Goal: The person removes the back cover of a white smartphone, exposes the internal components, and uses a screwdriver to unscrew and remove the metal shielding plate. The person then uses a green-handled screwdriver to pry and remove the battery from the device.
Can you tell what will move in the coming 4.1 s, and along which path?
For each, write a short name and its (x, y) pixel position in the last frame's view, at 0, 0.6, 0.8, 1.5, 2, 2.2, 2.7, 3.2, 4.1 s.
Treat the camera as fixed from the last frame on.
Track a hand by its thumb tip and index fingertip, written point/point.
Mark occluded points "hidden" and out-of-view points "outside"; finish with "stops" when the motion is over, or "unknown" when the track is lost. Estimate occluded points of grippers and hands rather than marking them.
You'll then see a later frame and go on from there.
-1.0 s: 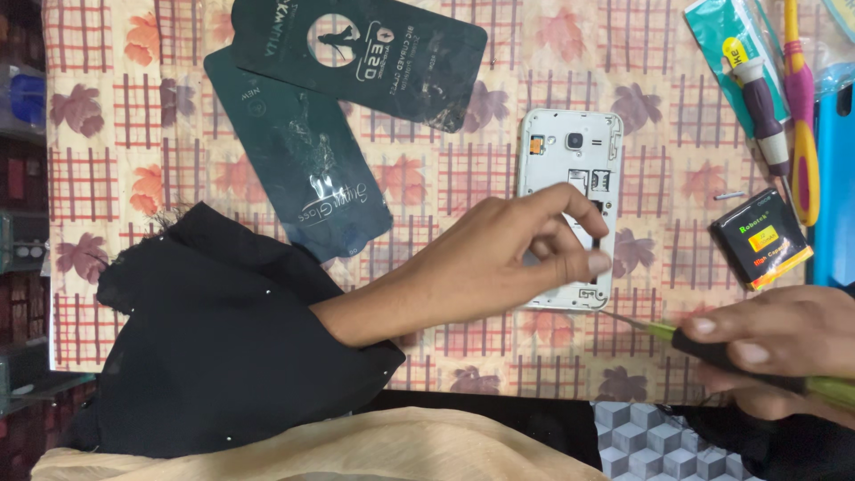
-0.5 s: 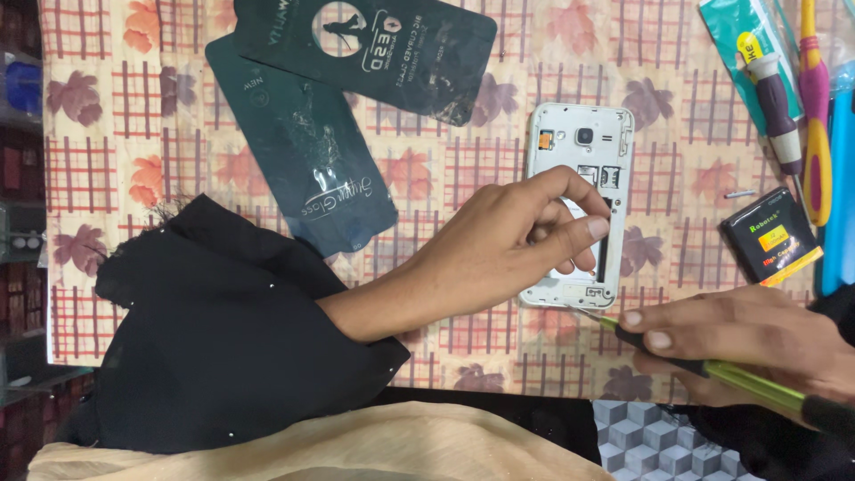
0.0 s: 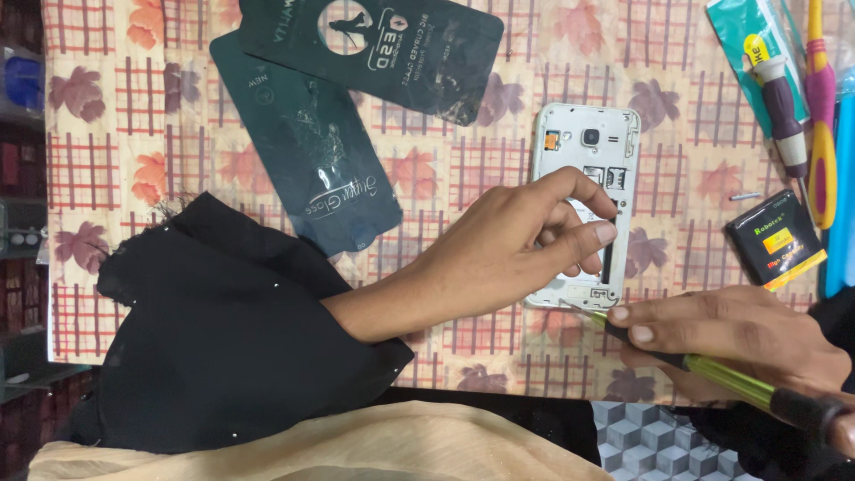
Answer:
green and black screwdriver: (685, 361) (621, 356) (631, 346) (638, 341) (643, 334) (644, 326) (661, 356) (663, 361) (804, 309)
left hand: (603, 237)/(603, 216) (604, 236)/(604, 215) (574, 142)/(582, 126) (520, 58)/(508, 47) (529, 92)/(526, 52) (568, 126)/(559, 104) (593, 209)/(614, 176) (601, 249)/(620, 184) (595, 277)/(633, 203)
right hand: (742, 399)/(649, 327) (706, 413)/(602, 338) (677, 376)/(593, 309) (675, 357)/(627, 336) (719, 376)/(627, 327) (697, 355)/(640, 325) (757, 413)/(639, 324) (698, 426)/(630, 342) (699, 311)/(753, 267)

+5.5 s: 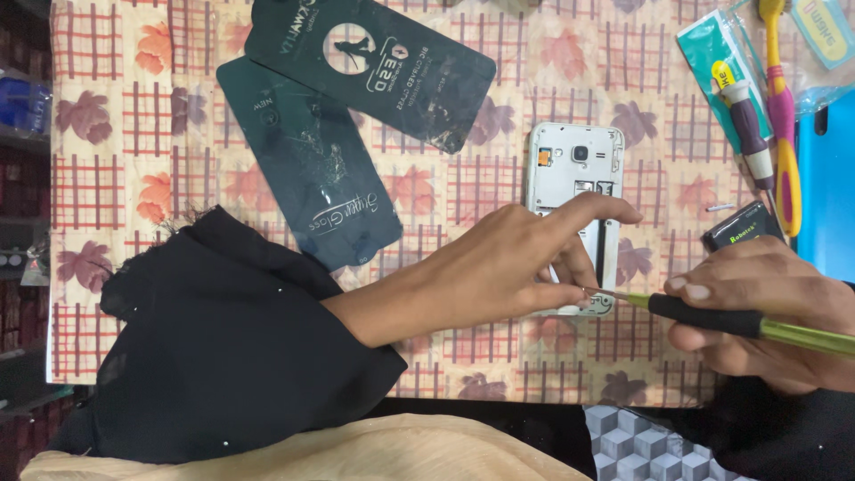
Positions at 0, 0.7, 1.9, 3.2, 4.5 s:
green and black screwdriver: (757, 326) (753, 335) (665, 338) (603, 353) (586, 359)
left hand: (584, 296)/(632, 217) (594, 301)/(638, 223) (555, 240)/(560, 164) stops
right hand: (669, 327)/(697, 288) (681, 351)/(691, 298) (650, 358)/(630, 317) (661, 405)/(568, 344) (653, 425)/(567, 338)

